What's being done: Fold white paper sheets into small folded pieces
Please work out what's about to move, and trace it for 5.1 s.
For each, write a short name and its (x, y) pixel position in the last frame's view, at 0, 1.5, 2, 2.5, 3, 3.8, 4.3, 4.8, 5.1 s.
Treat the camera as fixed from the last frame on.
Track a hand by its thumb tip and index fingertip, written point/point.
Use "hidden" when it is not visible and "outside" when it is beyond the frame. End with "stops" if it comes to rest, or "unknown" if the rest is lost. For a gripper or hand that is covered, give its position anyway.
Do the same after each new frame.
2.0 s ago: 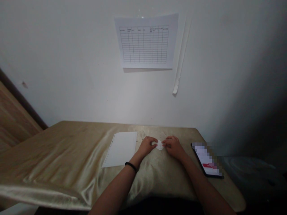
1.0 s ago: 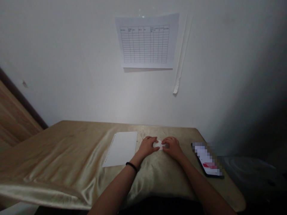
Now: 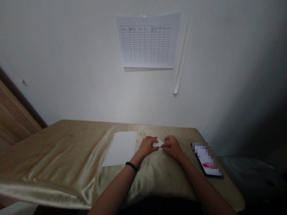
right hand: (165, 148)/(161, 148) (164, 147)/(162, 147) (163, 143)/(161, 142) (165, 142)/(163, 140) (165, 146)/(166, 146) (166, 144)/(165, 144) (167, 142)/(165, 141) (166, 145)/(165, 145) (166, 141)/(165, 141)

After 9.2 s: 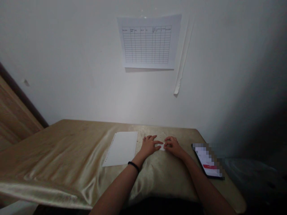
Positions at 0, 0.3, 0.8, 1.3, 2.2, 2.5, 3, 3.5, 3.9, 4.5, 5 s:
left hand: (160, 147)/(162, 143) (160, 147)/(162, 143) (161, 147)/(162, 143) (160, 148)/(162, 142) (157, 144)/(157, 143) (161, 150)/(158, 141) (156, 143)/(158, 143) (159, 148)/(160, 144) (159, 146)/(161, 143) (161, 149)/(160, 143) (161, 149)/(160, 143)
right hand: (165, 148)/(164, 148) (165, 149)/(164, 148) (165, 147)/(164, 146) (164, 147)/(164, 146) (167, 147)/(164, 142) (166, 148)/(162, 143) (165, 148)/(162, 145) (165, 147)/(163, 145) (165, 147)/(165, 148) (166, 147)/(165, 147) (163, 143)/(162, 143)

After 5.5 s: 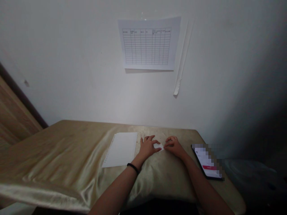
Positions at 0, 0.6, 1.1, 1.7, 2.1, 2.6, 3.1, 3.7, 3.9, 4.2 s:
left hand: (161, 150)/(160, 144) (161, 150)/(160, 144) (161, 150)/(158, 141) (158, 145)/(158, 144) (158, 147)/(160, 144) stops
right hand: (165, 147)/(165, 147) (163, 144)/(162, 143) (162, 144)/(160, 142) (164, 146)/(163, 144) (165, 145)/(164, 145) (164, 145)/(163, 145) (164, 146)/(163, 147) (163, 151)/(163, 150) (164, 149)/(163, 148) (163, 153)/(163, 152)

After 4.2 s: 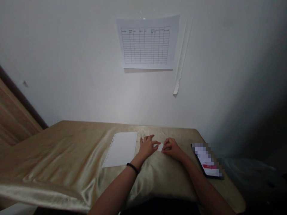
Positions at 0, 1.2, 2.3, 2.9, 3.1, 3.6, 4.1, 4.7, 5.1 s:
right hand: (162, 152)/(163, 151) (166, 146)/(163, 141) (165, 144)/(164, 141) (166, 144)/(166, 145) (166, 145)/(165, 146) (164, 149)/(164, 149) (167, 145)/(166, 144) (168, 146)/(167, 147) (168, 147)/(168, 148)

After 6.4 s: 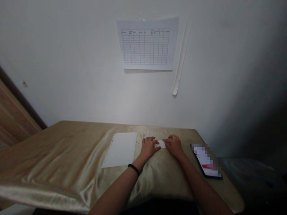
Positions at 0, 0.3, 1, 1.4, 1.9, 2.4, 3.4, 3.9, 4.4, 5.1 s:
right hand: (166, 142)/(163, 140) (165, 145)/(164, 142) (165, 145)/(163, 142) (165, 147)/(164, 147) (165, 148)/(165, 149) (164, 147)/(163, 148) (165, 146)/(164, 144) (165, 143)/(164, 144) (165, 146)/(164, 146) (163, 151)/(163, 151)

